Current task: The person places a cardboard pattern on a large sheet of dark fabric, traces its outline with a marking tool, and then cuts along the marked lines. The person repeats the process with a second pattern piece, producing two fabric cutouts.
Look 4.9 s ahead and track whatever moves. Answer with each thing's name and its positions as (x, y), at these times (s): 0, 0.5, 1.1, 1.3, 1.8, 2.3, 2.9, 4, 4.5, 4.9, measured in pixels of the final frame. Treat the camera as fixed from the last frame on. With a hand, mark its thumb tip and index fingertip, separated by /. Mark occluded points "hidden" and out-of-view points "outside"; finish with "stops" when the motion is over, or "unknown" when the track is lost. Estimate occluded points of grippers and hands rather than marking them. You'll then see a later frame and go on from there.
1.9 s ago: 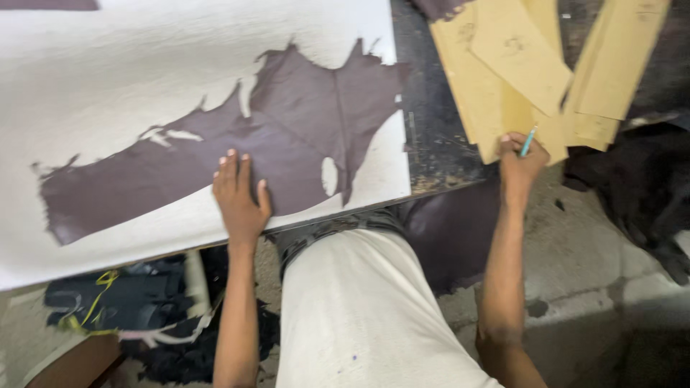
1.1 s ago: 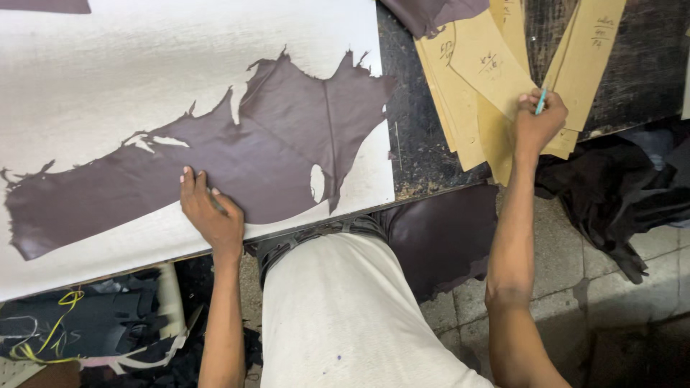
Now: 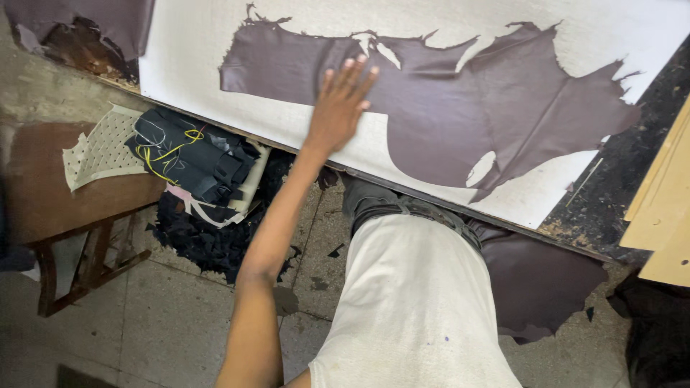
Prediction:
curved yellow cardboard pattern: (577, 142) (468, 64) (368, 78) (390, 90) (379, 91) (381, 92) (375, 93) (384, 82) (383, 99) (381, 100)
ragged purple leather sheet: (431, 97) (429, 107) (434, 68) (430, 65) (434, 75) stops
teal cutting knife: (649, 232) (606, 203) (554, 188) (545, 183) (532, 175) (551, 184) (534, 175) (542, 120) (528, 196) (526, 178)
left hand: (368, 99)/(374, 67) (246, 85)/(232, 63) (247, 90)/(238, 81) (218, 90)/(215, 74) (258, 109)/(251, 95) (257, 105)/(246, 89) (254, 105)/(242, 88) (257, 102)/(247, 87) (256, 104)/(248, 89) (252, 105)/(244, 89)
right hand: (648, 263)/(666, 249) (594, 203)/(607, 168) (533, 180)/(556, 167) (514, 178)/(538, 164) (507, 173)/(530, 159) (532, 174)/(537, 166) (512, 164)/(517, 161) (525, 121)/(528, 110) (506, 189)/(518, 174) (503, 180)/(518, 174)

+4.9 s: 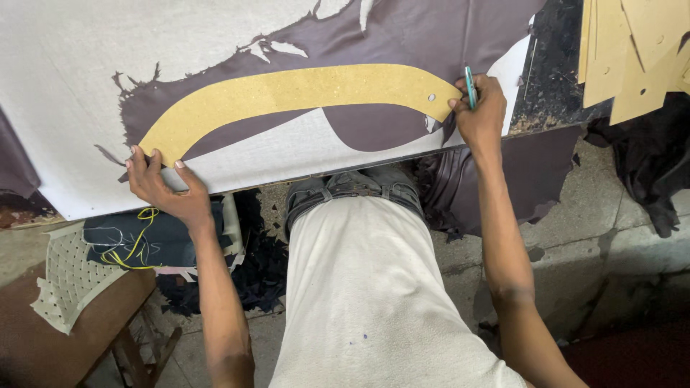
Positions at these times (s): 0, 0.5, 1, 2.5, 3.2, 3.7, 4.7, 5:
curved yellow cardboard pattern: (296, 88) (313, 77) (326, 72) (329, 71) (332, 73) (332, 73) (323, 78) (319, 78)
ragged purple leather sheet: (334, 43) (334, 43) (334, 43) (334, 43) (324, 34) (319, 37) (333, 37) (333, 37)
teal cutting knife: (470, 87) (492, 75) (489, 81) (468, 80) (253, 85) (259, 94) (489, 94) (494, 98)
left hand: (175, 163)/(157, 153) (193, 157)/(177, 148) (195, 154)/(177, 142) (182, 151)/(167, 145) (148, 126)/(147, 139) (157, 148)/(158, 155) (210, 166)/(206, 154) (209, 167)/(203, 156)
right hand: (450, 100)/(461, 88) (465, 90)/(479, 82) (468, 92)/(480, 77) (456, 85)/(464, 71) (239, 95)/(228, 60) (267, 90)/(232, 67) (475, 99)/(485, 78) (474, 99)/(490, 73)

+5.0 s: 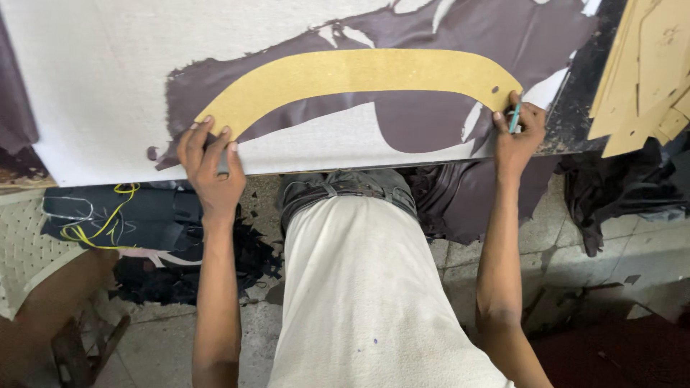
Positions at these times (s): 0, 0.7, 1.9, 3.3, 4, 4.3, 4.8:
curved yellow cardboard pattern: (361, 70) (361, 69) (361, 72) (375, 68) (363, 56) (368, 61) (351, 77)
teal cutting knife: (514, 119) (514, 118) (500, 130) (520, 104) (273, 56) (294, 65) (395, 53)
left hand: (232, 144)/(227, 132) (227, 147)/(214, 129) (220, 145)/(208, 126) (279, 135)/(242, 105) (356, 130)/(329, 105) (359, 129)/(337, 112) (360, 127)/(332, 89)
right hand: (496, 116)/(515, 94) (493, 118)/(511, 105) (483, 122)/(504, 104) (521, 110)/(521, 90) (254, 106)/(218, 96) (269, 109)/(238, 102) (411, 69)/(392, 44)

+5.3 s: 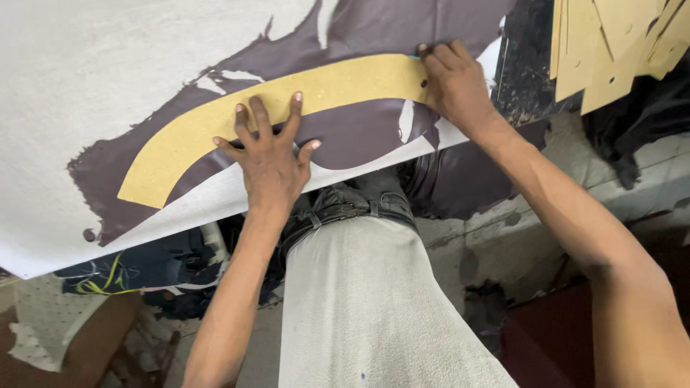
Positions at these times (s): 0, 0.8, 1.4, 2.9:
curved yellow cardboard pattern: (278, 99) (290, 90) (286, 91) (282, 79)
teal cutting knife: (418, 57) (427, 102) (463, 116) (459, 107)
left hand: (318, 145)/(299, 99) (381, 128)/(424, 80) (375, 119)/(420, 78) (159, 173)/(161, 144)
right hand: (434, 75)/(422, 53) (428, 97)/(438, 83) (463, 117)/(468, 102) (441, 111)/(459, 91)

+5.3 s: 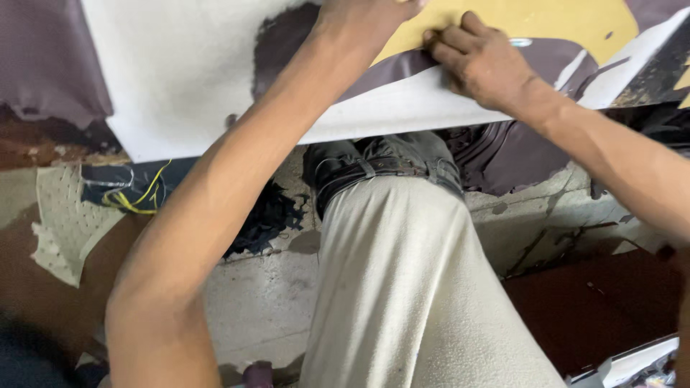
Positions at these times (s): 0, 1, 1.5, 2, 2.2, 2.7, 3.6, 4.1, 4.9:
curved yellow cardboard pattern: hidden (495, 16) (491, 5) outside outside outside outside outside outside
ragged purple leather sheet: (286, 43) (286, 43) (286, 43) (286, 43) (286, 43) (286, 43) (286, 43) outside outside
teal cutting knife: (515, 42) (647, 114) (578, 96) (610, 128) (619, 121) (551, 107) (519, 34) (516, 50) (623, 25)
tapered purple leather offcut: hidden hidden (486, 77) (461, 79) (477, 73) (493, 68) (492, 65) (501, 73) (569, 81)
right hand: (445, 72)/(423, 41) (603, 88)/(599, 78) (588, 113)/(586, 97) (569, 121)/(566, 113) (590, 103)/(591, 91) (549, 91)/(538, 78) (484, 61)/(523, 39) (504, 56)/(520, 54) (602, 25)/(602, 40)

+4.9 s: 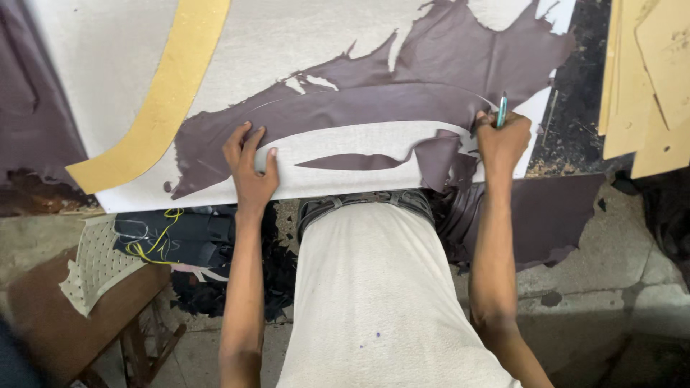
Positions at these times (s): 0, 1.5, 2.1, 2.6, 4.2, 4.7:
curved yellow cardboard pattern: (181, 65) (181, 65) (181, 65) (194, 97) (624, 118) (624, 118)
ragged purple leather sheet: (367, 92) (381, 69) (393, 75) (425, 57) (375, 57) (365, 69)
teal cutting knife: (501, 111) (194, 169) (243, 163) (245, 16) (564, 139) (454, 148)
curved purple leather strip: (361, 106) (195, 54) (198, 30) (196, 48) (632, 129) (602, 115)
tapered purple leather offcut: (431, 160) (431, 160) (431, 160) (431, 160) (431, 160) (366, 164)
left hand: (272, 150)/(261, 130) (155, 120)/(167, 119) (137, 86)/(148, 94) (161, 152)/(128, 123) (496, 17)/outside (314, 169)/(310, 176)
right hand: (484, 112)/(488, 124) (184, 192)/(194, 159) (225, 178)/(239, 161) (216, 23)/(252, 12) (616, 117)/(598, 115) (430, 148)/(442, 149)

